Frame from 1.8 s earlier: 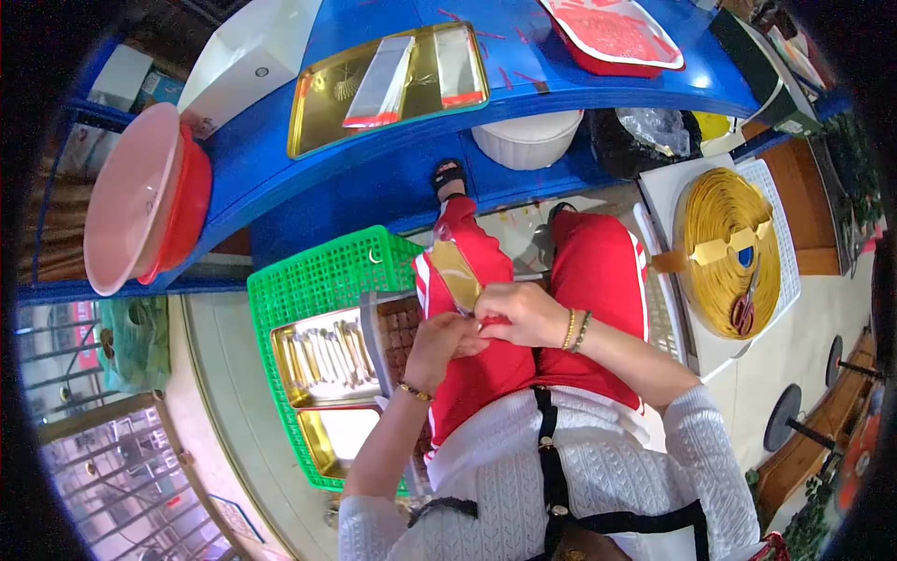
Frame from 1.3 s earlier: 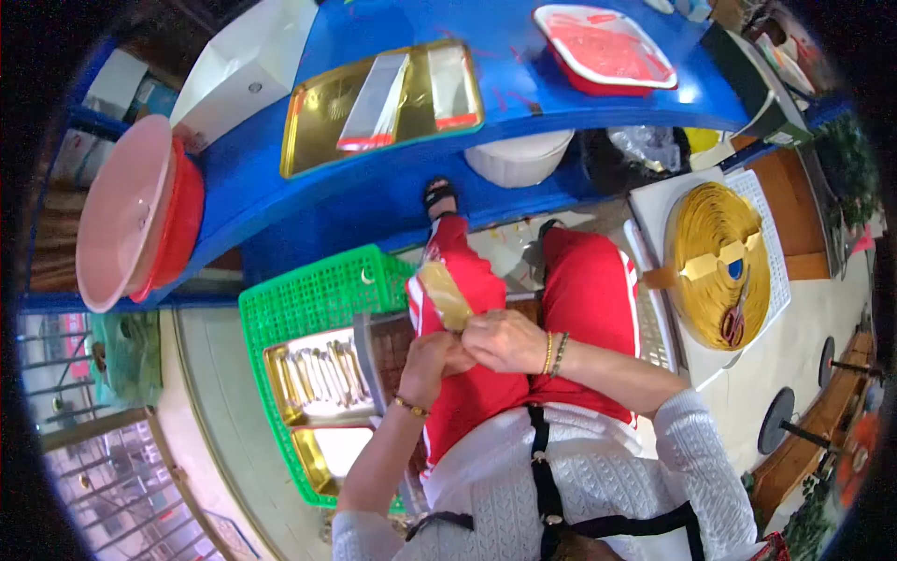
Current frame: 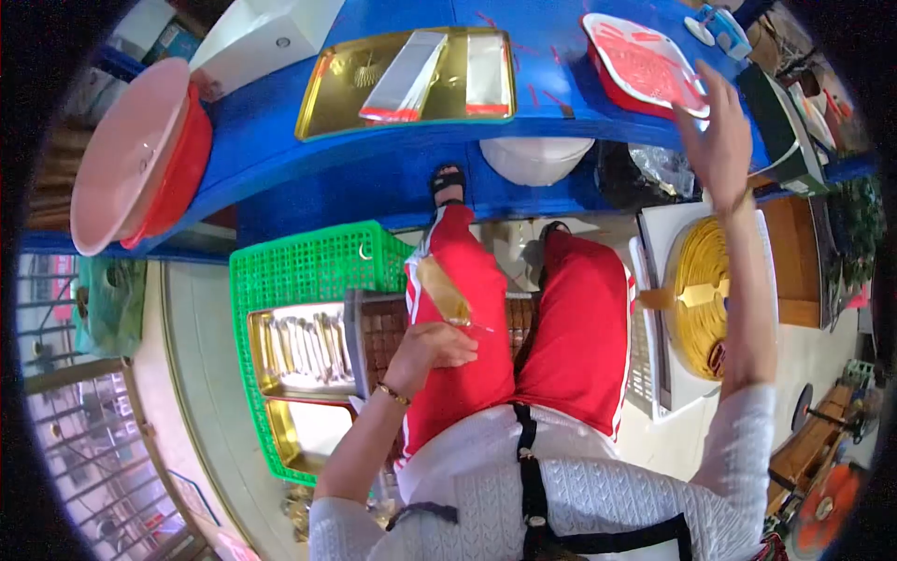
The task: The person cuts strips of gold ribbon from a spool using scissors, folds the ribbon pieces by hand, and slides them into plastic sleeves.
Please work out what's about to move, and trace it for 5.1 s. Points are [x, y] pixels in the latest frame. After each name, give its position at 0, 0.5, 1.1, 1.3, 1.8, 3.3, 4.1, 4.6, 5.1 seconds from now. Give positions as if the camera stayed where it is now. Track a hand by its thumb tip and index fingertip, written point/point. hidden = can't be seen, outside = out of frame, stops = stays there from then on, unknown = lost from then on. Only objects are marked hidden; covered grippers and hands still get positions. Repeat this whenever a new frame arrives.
folded gold ribbon in clear plastic sleeve: [443, 290] [437, 290] [442, 293] [444, 293] [446, 294] [451, 287] [258, 344] hidden hidden
left hand: [454, 328]/[468, 339] [438, 338]/[443, 349] [437, 359]/[448, 340] [444, 350]/[447, 341] [444, 339]/[439, 342] [449, 319]/[434, 322] [267, 360]/[263, 361] [279, 367]/[270, 361] [352, 267]/[340, 253]
right hand: [671, 114]/[681, 78] [473, 332]/[461, 325] [478, 339]/[472, 332] [476, 340]/[473, 332] [471, 334]/[477, 331] [471, 330]/[482, 324] [507, 320]/[503, 315] [682, 336]/[682, 333] [748, 361]/[751, 367]

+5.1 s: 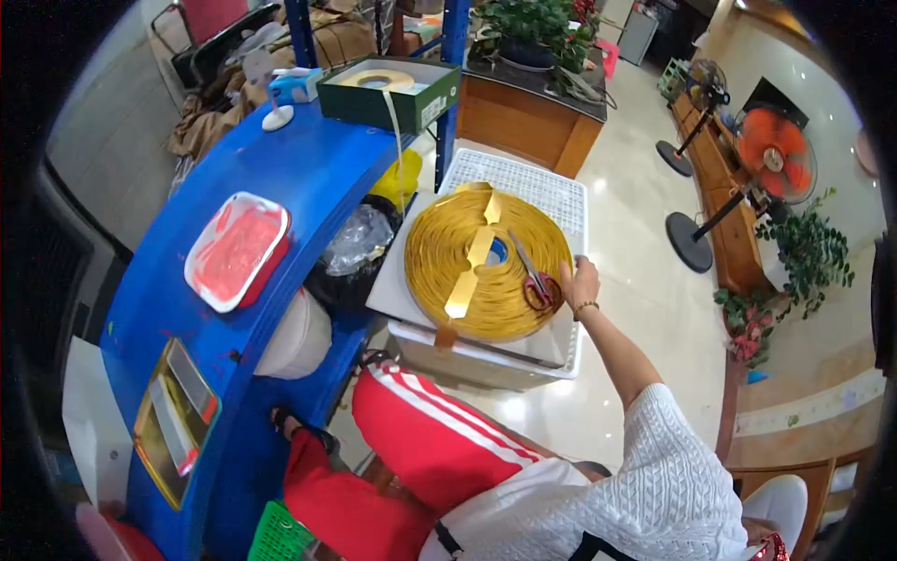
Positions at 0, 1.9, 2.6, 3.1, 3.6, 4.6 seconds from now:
red-handled scissors: [534, 278] [510, 357] [426, 487] [473, 416] [485, 439] [449, 445]
segmented gold ribbon strip: [462, 293] [442, 449] [420, 382] [334, 308] [382, 437] [390, 437]
left hand: [278, 545]/[266, 544] [156, 559]/[140, 542] [461, 359]/[425, 346] [360, 267]/[360, 271] [381, 437]/[388, 438] [389, 440]/[396, 441]
right hand: [556, 262]/[567, 258] [509, 378]/[515, 366] [439, 503]/[439, 484] [490, 445]/[483, 432] [520, 467]/[510, 460] [479, 472]/[489, 461]

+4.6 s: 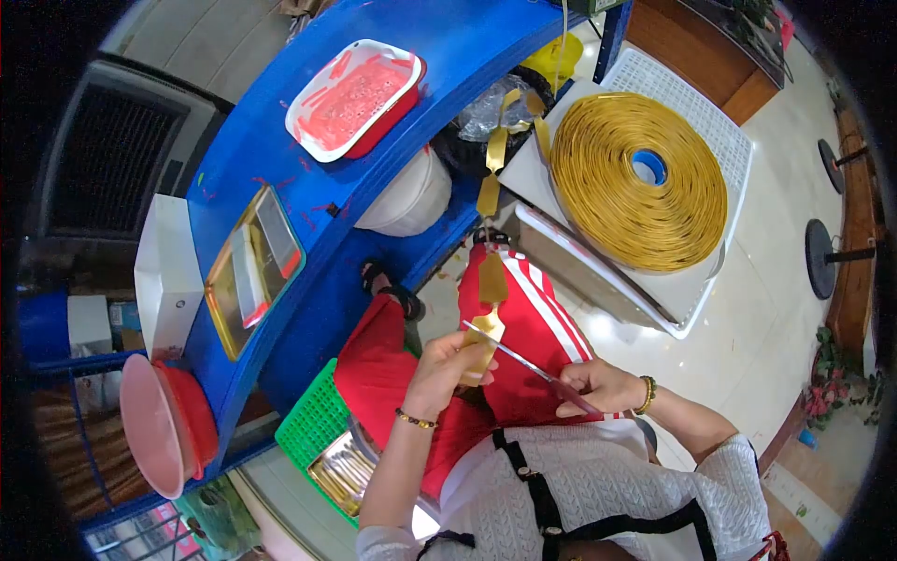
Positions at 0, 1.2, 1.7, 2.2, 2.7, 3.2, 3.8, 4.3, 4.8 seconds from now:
red-handled scissors: [547, 376] [659, 234] stops
segmented gold ribbon strip: [484, 337] [304, 408] [352, 407] [352, 389] [287, 411] [346, 372] [258, 411] [348, 384] [314, 386]
left hand: [483, 344]/[489, 346] [279, 401]/[288, 386] [327, 386]/[334, 360] [374, 384]/[385, 366] [196, 390]/[219, 382] [316, 375]/[349, 334] [196, 418]/[224, 388] [308, 376]/[341, 341] [294, 387]/[317, 376]
right hand: [559, 411]/[574, 402] [380, 436]/[373, 425] [359, 418]/[357, 413] [358, 406]/[345, 377] [395, 414]/[392, 410] [358, 372]/[351, 361] [411, 421]/[398, 401] [354, 390]/[345, 386] [395, 419]/[369, 357]

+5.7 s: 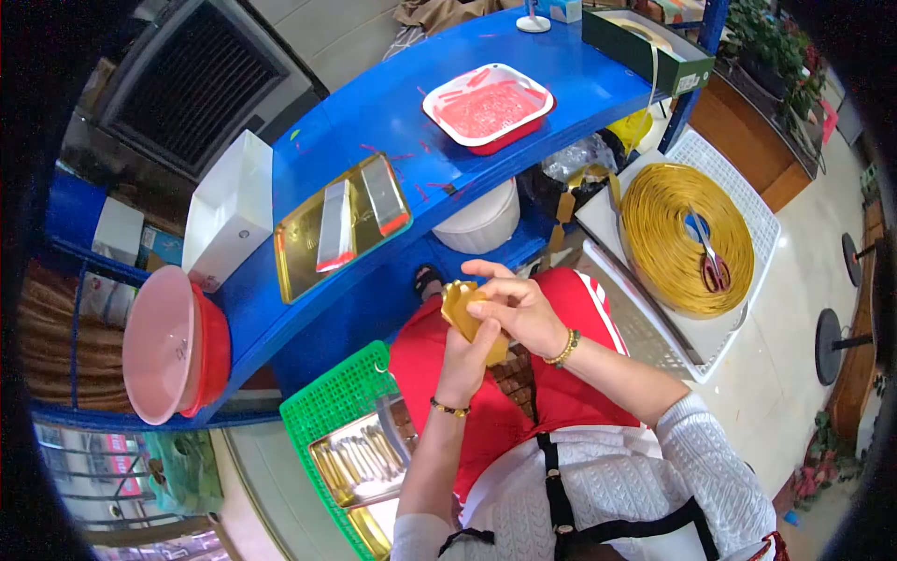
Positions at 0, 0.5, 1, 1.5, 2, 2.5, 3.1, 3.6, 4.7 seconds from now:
segmented gold ribbon strip: [472, 321] [416, 333] [468, 318] [428, 309] [466, 317] [466, 319] [499, 351] [501, 377] [503, 392]
left hand: [477, 316]/[485, 295] [348, 286]/[370, 283] [474, 319]/[476, 289] [425, 293]/[444, 284] [447, 302]/[477, 289] [479, 318]/[496, 308] [507, 346]/[509, 326] [509, 364]/[517, 350] [515, 374]/[521, 369]
right hand: [477, 305]/[470, 301] [515, 384]/[509, 383] [473, 314]/[462, 307] [497, 359]/[485, 315] [520, 265]/[479, 315] [498, 318]/[497, 280] [489, 330]/[478, 303] [497, 354]/[488, 347] [499, 366]/[492, 356]

